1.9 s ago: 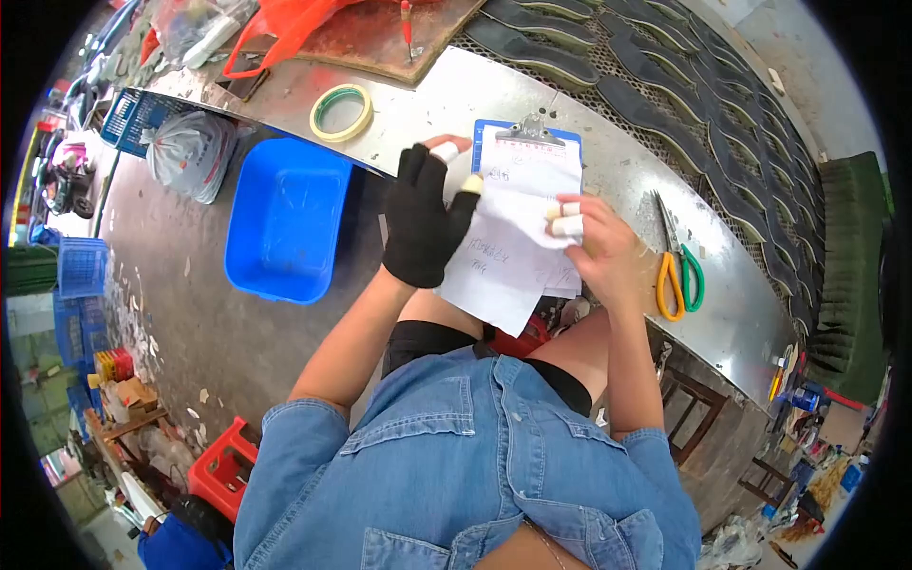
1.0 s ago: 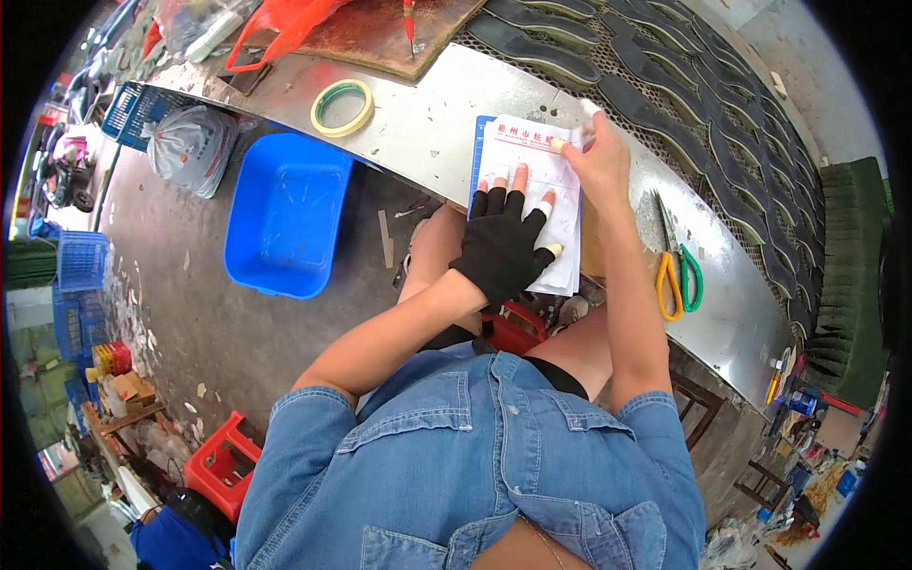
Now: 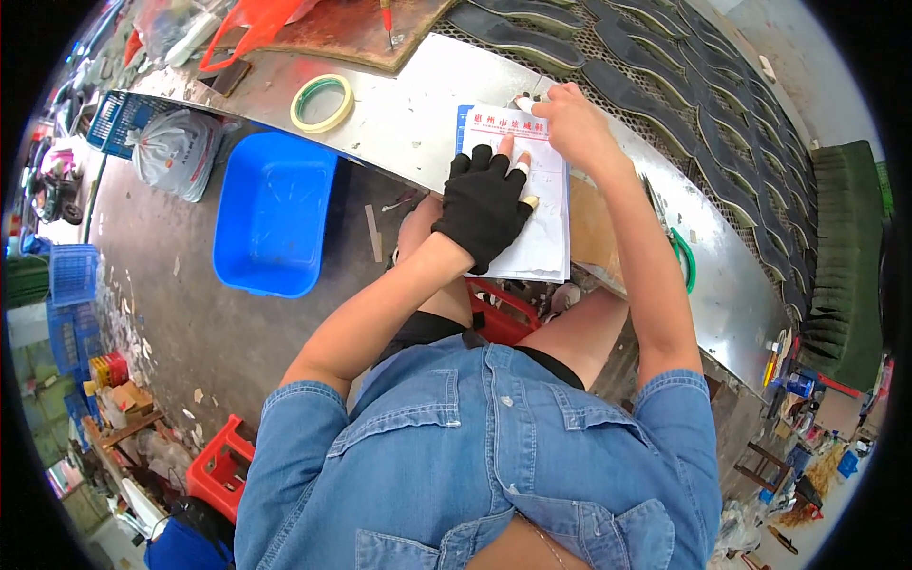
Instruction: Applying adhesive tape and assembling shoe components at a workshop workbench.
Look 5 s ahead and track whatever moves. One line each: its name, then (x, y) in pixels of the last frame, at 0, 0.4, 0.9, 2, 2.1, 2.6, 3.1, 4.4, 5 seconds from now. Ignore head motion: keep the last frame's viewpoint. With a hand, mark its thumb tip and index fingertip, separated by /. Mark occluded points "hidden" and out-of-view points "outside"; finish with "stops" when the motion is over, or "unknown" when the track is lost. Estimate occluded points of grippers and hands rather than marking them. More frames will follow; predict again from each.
blue clipboard: (510, 187) (512, 187) (512, 191) (533, 205) (536, 206) (530, 206) (493, 165) (486, 163) (494, 165)
white handwritten paper sheets: (514, 192) (515, 195) (515, 197) (538, 210) (542, 212) (535, 213) (486, 176) (484, 168) (489, 167)
left hand: (526, 202)/(522, 160) (538, 188)/(525, 155) (506, 167)/(514, 152) (532, 200)/(533, 172) (535, 199)/(538, 173) (530, 199)/(534, 169) (513, 172)/(521, 155) (535, 188)/(524, 155) (549, 221)/(605, 194)
right hand: (557, 124)/(537, 118) (559, 117)/(531, 109) (562, 123)/(532, 115) (518, 120)/(518, 108) (511, 117)/(518, 110) (507, 117)/(523, 107) (559, 109)/(562, 109) (588, 135)/(566, 126) (621, 211)/(611, 161)

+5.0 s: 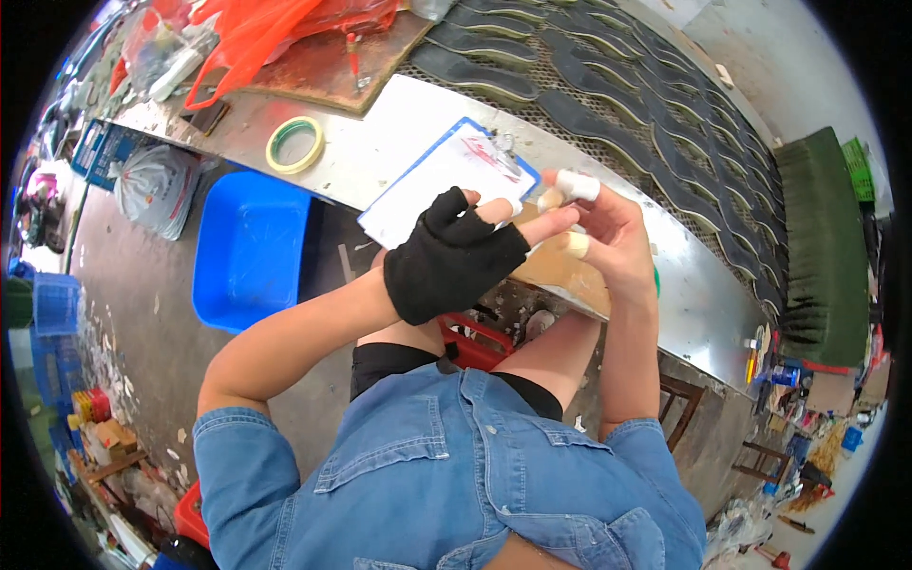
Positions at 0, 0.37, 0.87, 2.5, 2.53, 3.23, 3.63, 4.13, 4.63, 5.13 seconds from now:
left hand: (501, 246)/(549, 215) (517, 272)/(565, 260) (527, 292)/(579, 293) (448, 195)/(448, 179) (458, 198)/(458, 182) (469, 202)/(469, 171) (479, 194)/(472, 166) (498, 209)/(496, 188) (514, 221)/(506, 192) (489, 187)/(480, 161)
right hand: (565, 229)/(553, 184) (566, 290)/(569, 247) (558, 305)/(565, 247) (546, 183)/(543, 169) (543, 176)/(539, 164) (526, 161)/(511, 143) (531, 161)/(517, 154) (523, 164)/(510, 150) (527, 168)/(516, 155) (524, 162)/(518, 160)

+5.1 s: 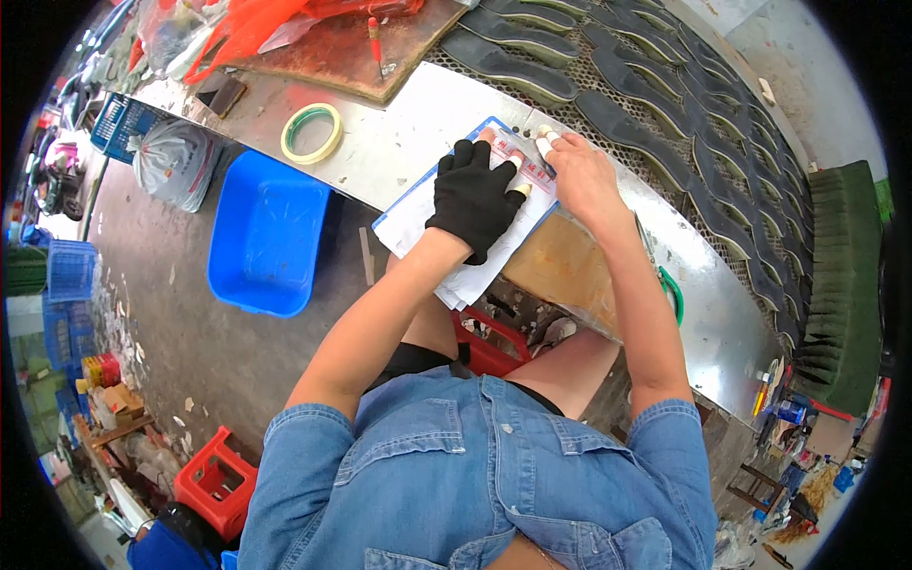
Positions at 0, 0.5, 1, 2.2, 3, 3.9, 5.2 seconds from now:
blue clipboard: (472, 205) (471, 204) (465, 241) (465, 241) (474, 246) (435, 244) (350, 203)
white handwritten paper sheets: (467, 214) (467, 217) (469, 278) (469, 278) (461, 272) (419, 277) (335, 215)
black wedge shoe sole: (510, 68) (510, 68) (510, 68) (510, 68) (510, 68) (510, 68) (535, 74)
left hand: (518, 192)/(511, 163) (474, 160)/(473, 159) (424, 212)/(453, 174) (326, 207)/(337, 182) (278, 244)/(338, 226) (396, 249)/(405, 230) (337, 232)/(344, 210)
right hand: (558, 168)/(552, 164) (562, 167)/(548, 147) (506, 259)/(529, 173) (553, 284)/(544, 260) (494, 294)/(483, 289) (499, 316)/(489, 302) (611, 100)/(595, 99)

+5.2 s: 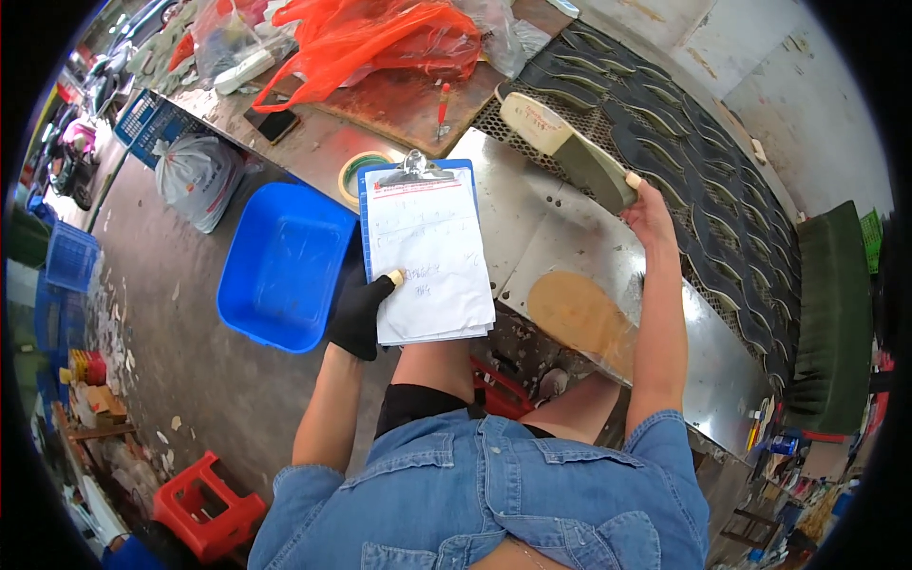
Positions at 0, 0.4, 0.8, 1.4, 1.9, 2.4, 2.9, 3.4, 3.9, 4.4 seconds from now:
blue clipboard: (425, 249) (424, 238) (427, 238) (428, 230) (391, 219) (302, 213) (326, 127) stops
white handwritten paper sheets: (429, 258) (428, 248) (430, 248) (430, 240) (395, 228) (306, 221) (319, 115) stops
black wedge shoe sole: (570, 151) (533, 150) stops
large red plastic bag: (382, 43) (382, 43) (382, 43) (382, 43) (382, 43) (382, 43) (382, 43) (382, 43) (382, 43) outside
left hand: (400, 273)/(401, 255) (397, 268)/(400, 251) (395, 280)/(402, 252) (391, 284)/(399, 251) (369, 283)/(373, 243) (276, 255)/(281, 234) (279, 142)/(289, 139) (248, 181)/(251, 205) (242, 61)/(240, 54) (378, 24)/(377, 15)
right hand: (631, 178)/(617, 176) (563, 183)/(578, 164) (559, 191)/(580, 160) (751, 501)/(781, 441) outside (671, 543)/(718, 489) (491, 256)/(483, 235) (491, 286)/(486, 268) (611, 217)/(608, 199) outside

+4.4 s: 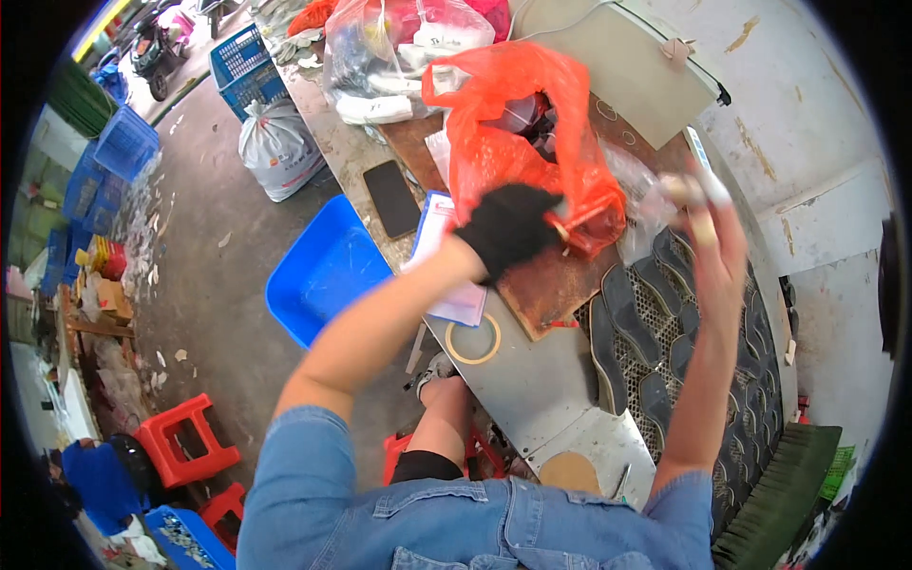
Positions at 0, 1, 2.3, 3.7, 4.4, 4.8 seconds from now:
large red plastic bag: (530, 142) (532, 117) (570, 47) (630, 103) (581, 70) (535, 100)
tied bundle of grey shoe uppers: hidden hidden (589, 165) (673, 192) (720, 189) (640, 127)
left hand: (550, 231)/(552, 210) (555, 74)/(545, 65) (596, 92)/(614, 108) (739, 183)/(751, 208) (536, 139)/(525, 133) (528, 209)/(517, 185)
right hand: (689, 212)/(680, 174) (547, 138)/(588, 131) (592, 166)/(640, 123) (767, 265)/(788, 210) (752, 194)/(754, 188) (626, 129)/(617, 118)

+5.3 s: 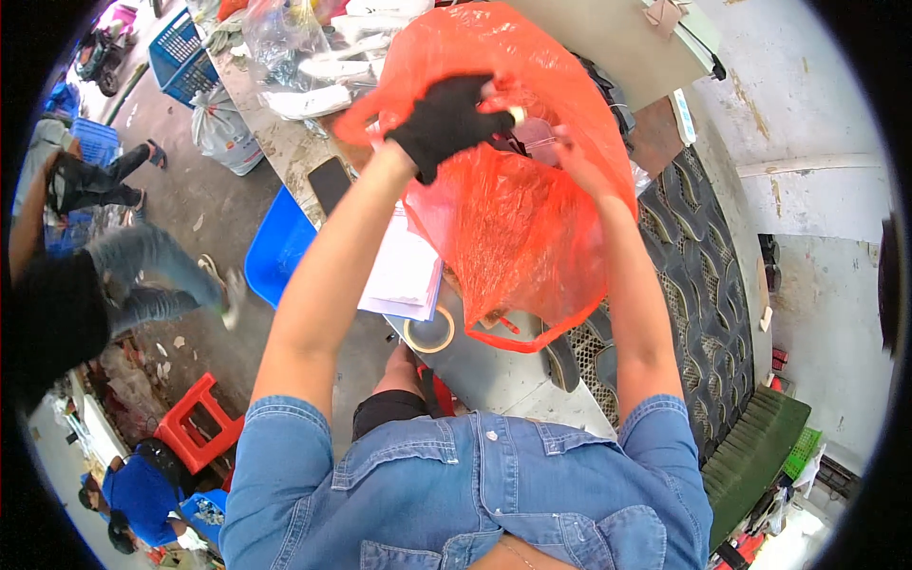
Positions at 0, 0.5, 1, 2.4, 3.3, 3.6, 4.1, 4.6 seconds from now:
large red plastic bag: (506, 171) (479, 188) (472, 178) (461, 89) stops
tied bundle of grey and black shoe pieces: hidden hidden hidden (669, 395) (591, 316) (610, 337) (568, 423) (546, 441)
left hand: (518, 126)/(499, 93) (480, 99)/(473, 48) (455, 97)/(448, 65) (616, 439)/(628, 373) (530, 374)/(521, 339) (511, 439)/(508, 413) (551, 455)/(544, 415) (525, 473)/(537, 442)
right hand: (539, 144)/(540, 139) (495, 205)/(499, 187) (519, 191)/(533, 142) (670, 442)/(741, 301) (610, 347)/(603, 269) (633, 368)/(607, 338) (579, 433)/(566, 414) (554, 453)/(575, 435)

